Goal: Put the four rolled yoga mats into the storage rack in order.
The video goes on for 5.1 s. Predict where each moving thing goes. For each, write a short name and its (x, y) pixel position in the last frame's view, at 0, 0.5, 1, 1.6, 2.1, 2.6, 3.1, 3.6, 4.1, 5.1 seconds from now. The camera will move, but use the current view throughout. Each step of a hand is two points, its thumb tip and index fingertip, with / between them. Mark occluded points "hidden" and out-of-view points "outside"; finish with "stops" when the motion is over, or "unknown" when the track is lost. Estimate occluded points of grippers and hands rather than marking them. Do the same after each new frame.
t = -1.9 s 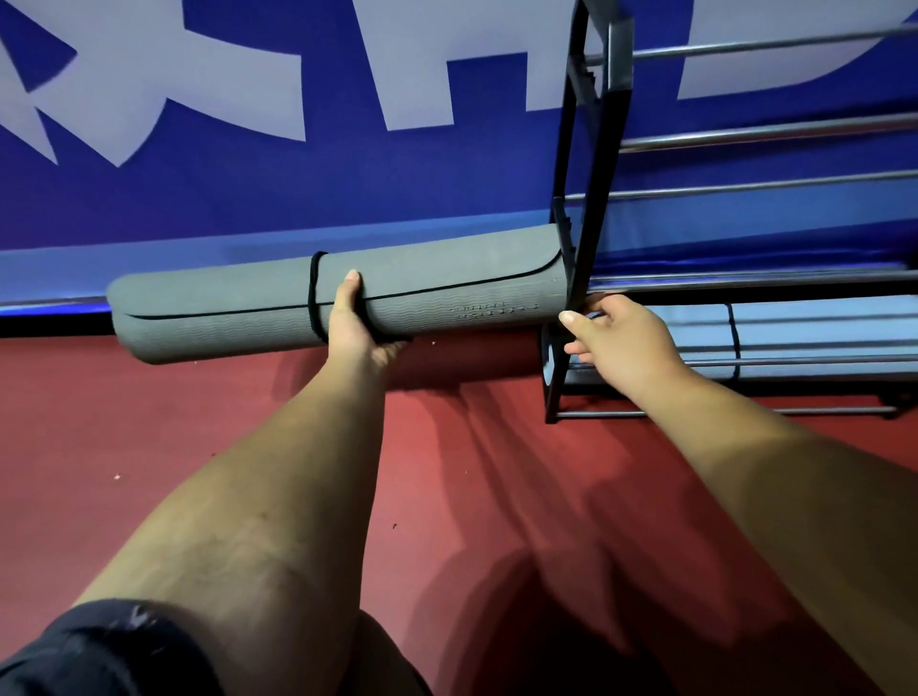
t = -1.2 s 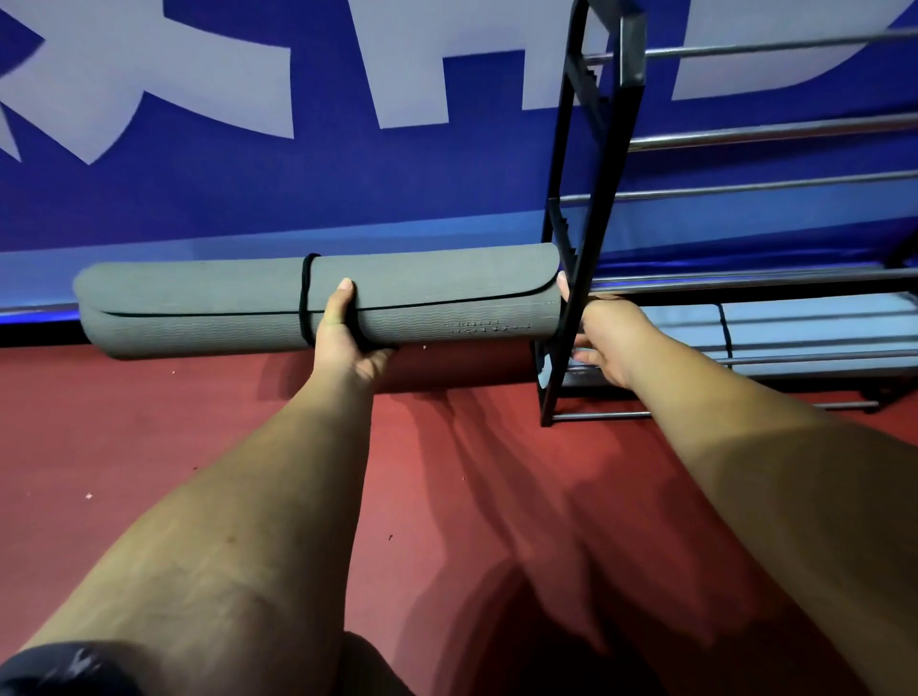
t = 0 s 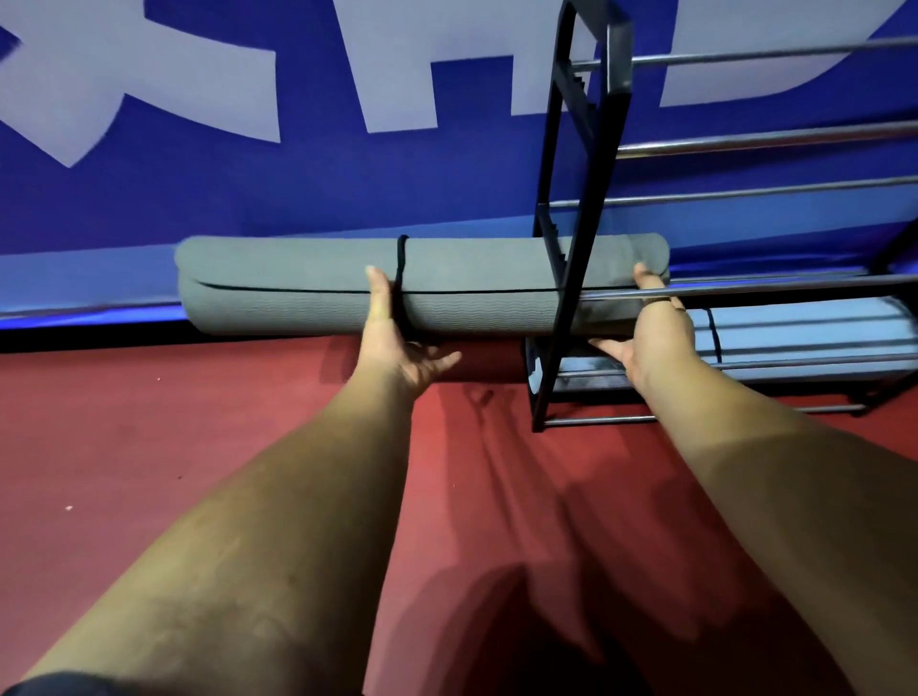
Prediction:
gray rolled yoga mat: (413, 284) (460, 291) (540, 287) (590, 283) (688, 279) (704, 273) (730, 274) (736, 269) (731, 267) (738, 274)
left hand: (378, 263)/(420, 292) (381, 265)/(407, 292) (411, 261)/(437, 294) (407, 269)/(403, 289) (468, 270)/(477, 301) (495, 258)/(496, 289) (520, 265)/(530, 286) (524, 267)/(532, 287) (519, 268)/(528, 289) (522, 276)/(532, 290)
right hand: (627, 266)/(630, 279) (646, 254)/(640, 296) (657, 257)/(665, 302) (649, 249)/(636, 300) (759, 246)/(729, 308) (712, 245)/(700, 296) (754, 244)/(732, 295) (748, 248)/(722, 290) (754, 239)/(731, 288) (749, 265)/(715, 296)

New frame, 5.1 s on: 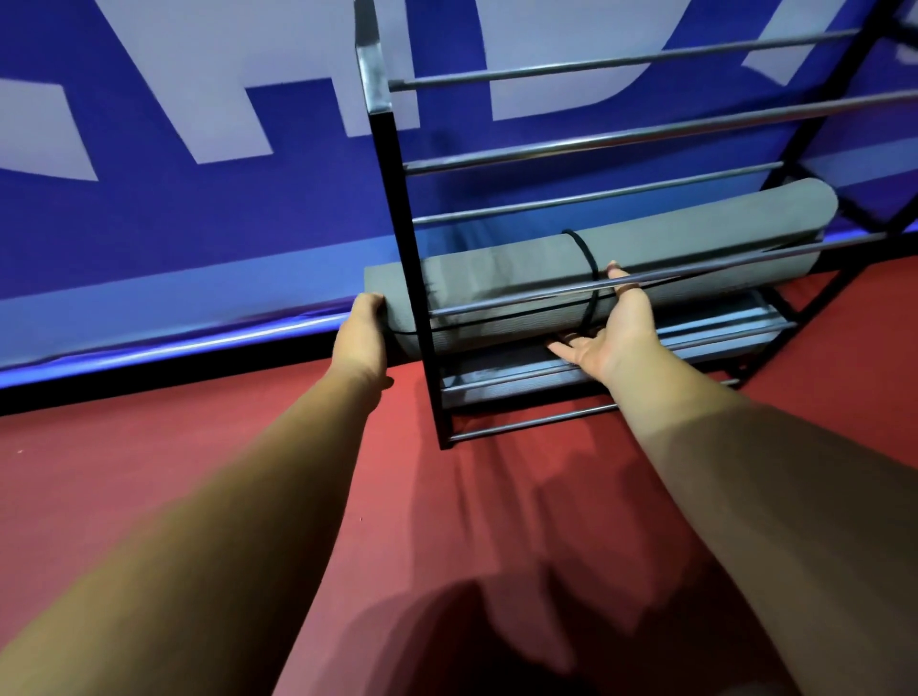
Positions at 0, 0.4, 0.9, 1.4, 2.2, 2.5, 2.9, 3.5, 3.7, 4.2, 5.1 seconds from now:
gray rolled yoga mat: (595, 273) (597, 268) (600, 254) (597, 254) (594, 270) (590, 271) (585, 275) (592, 268) (603, 267) (590, 273) (620, 266)
left hand: (382, 296)/(399, 308) (409, 271)/(420, 292) (398, 275)/(408, 297) (381, 258)/(391, 310) (643, 377)/(651, 343) (704, 305)/(723, 241) (675, 297)/(683, 228) (636, 288)/(651, 226) (648, 284)/(664, 221) (635, 309)/(642, 223) (692, 282)/(683, 309)
right hand: (599, 264)/(583, 294) (583, 323)/(571, 325) (456, 282)/(475, 300) (512, 303)/(507, 315) (714, 303)/(698, 322) (805, 225)/(756, 278) (801, 208)/(746, 254) (803, 216)/(777, 245) (815, 215)/(790, 245) (758, 236)/(738, 256) (762, 242)/(740, 259)

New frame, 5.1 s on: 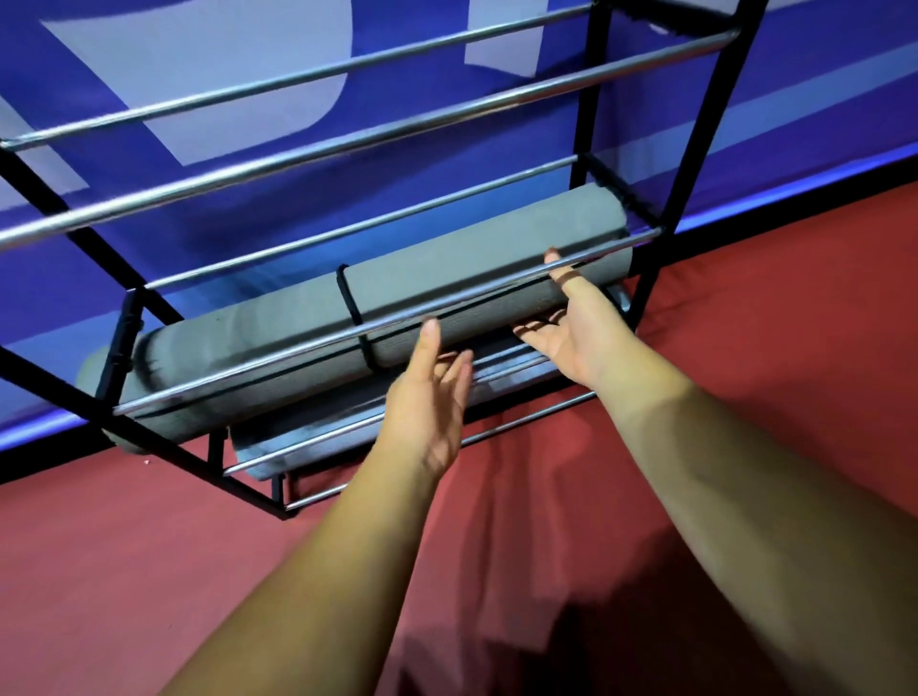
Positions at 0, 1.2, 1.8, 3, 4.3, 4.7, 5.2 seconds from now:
gray rolled yoga mat: (364, 313) (385, 307) stops
left hand: (445, 321)/(463, 346) (438, 285)/(460, 291) (377, 448)/(384, 445) unknown
right hand: (537, 259)/(538, 274) (622, 330)/(649, 322) (468, 440)/(464, 451) unknown

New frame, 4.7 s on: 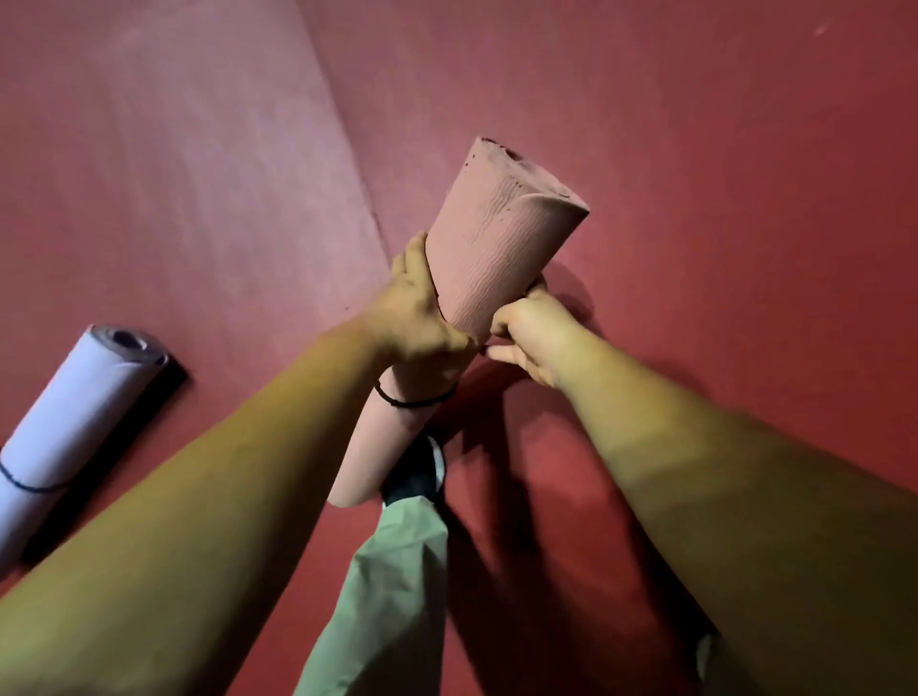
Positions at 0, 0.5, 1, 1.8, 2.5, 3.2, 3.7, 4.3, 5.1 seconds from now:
pink rolled yoga mat: (433, 344) outside outside outside outside outside outside outside outside
left hand: (476, 346)/(419, 236) outside outside outside outside outside outside outside outside
right hand: (498, 338)/(502, 276) outside outside outside outside outside outside outside outside

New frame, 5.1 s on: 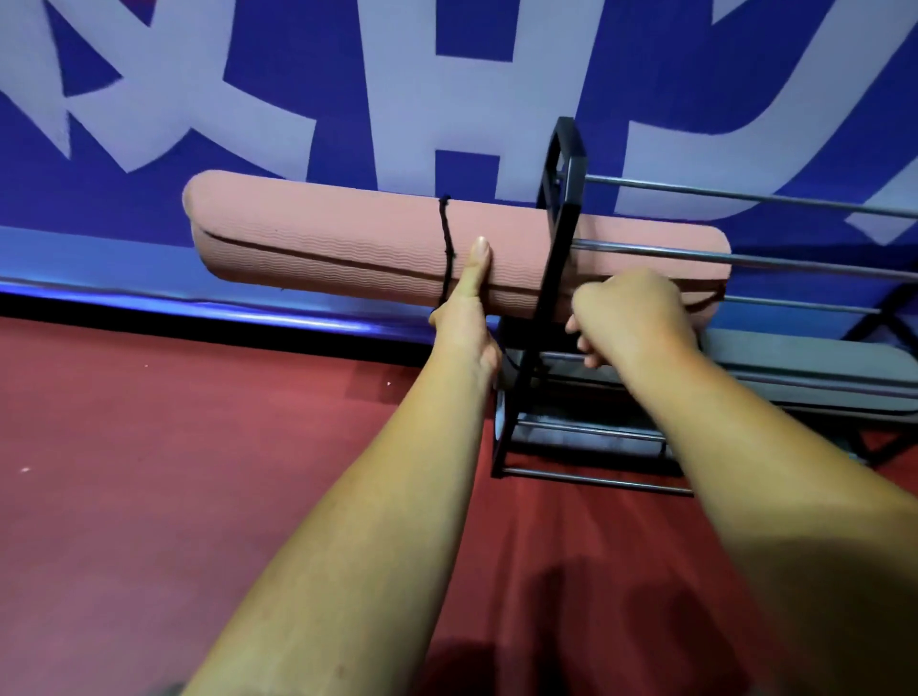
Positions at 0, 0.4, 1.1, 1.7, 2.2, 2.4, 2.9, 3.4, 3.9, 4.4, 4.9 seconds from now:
pink rolled yoga mat: (456, 254) (513, 254) (605, 268) (695, 277) (773, 285) (790, 285) (796, 292) (796, 290) (761, 290) (760, 292) (771, 289)
left hand: (499, 241)/(482, 275) (543, 256)/(504, 289) (443, 224)/(457, 249) (517, 241)/(529, 259) (500, 247)/(505, 262) (516, 252)/(518, 281) (537, 245)/(535, 282) (526, 241)/(531, 283) (647, 375)/(674, 384) (897, 287)/(836, 318) (870, 289)/(823, 310)
right hand: (589, 311)/(571, 330) (646, 252)/(618, 292) (745, 267)/(698, 301) (723, 265)/(728, 303) (800, 274)/(792, 317) (821, 277)/(811, 320) (796, 265)/(771, 291) (799, 260)/(772, 293) (882, 289)/(824, 328) outside outside

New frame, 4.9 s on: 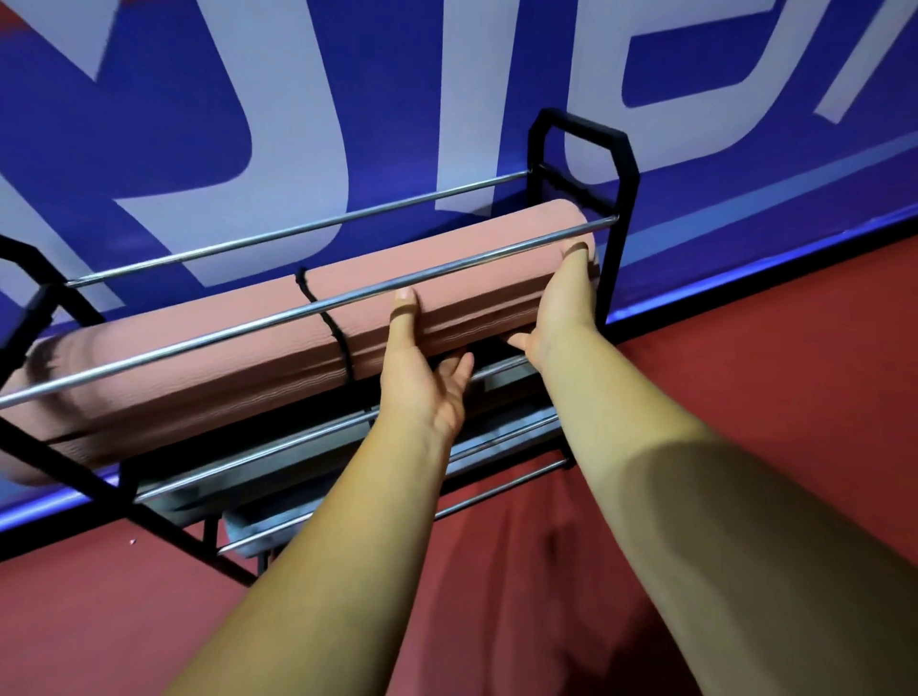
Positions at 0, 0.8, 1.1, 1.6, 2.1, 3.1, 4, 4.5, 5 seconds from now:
pink rolled yoga mat: (333, 327) (355, 315) (362, 314) (374, 310) (350, 322) hidden hidden hidden hidden
left hand: (417, 291)/(422, 313) (436, 282)/(447, 303) (430, 287)/(448, 303) (393, 333)/(419, 354) (221, 462)/(231, 465) unknown
right hand: (571, 239)/(553, 255) (538, 225)/(520, 270) (549, 221)/(533, 270) (524, 277)/(489, 322) (283, 408)/(253, 444) unknown

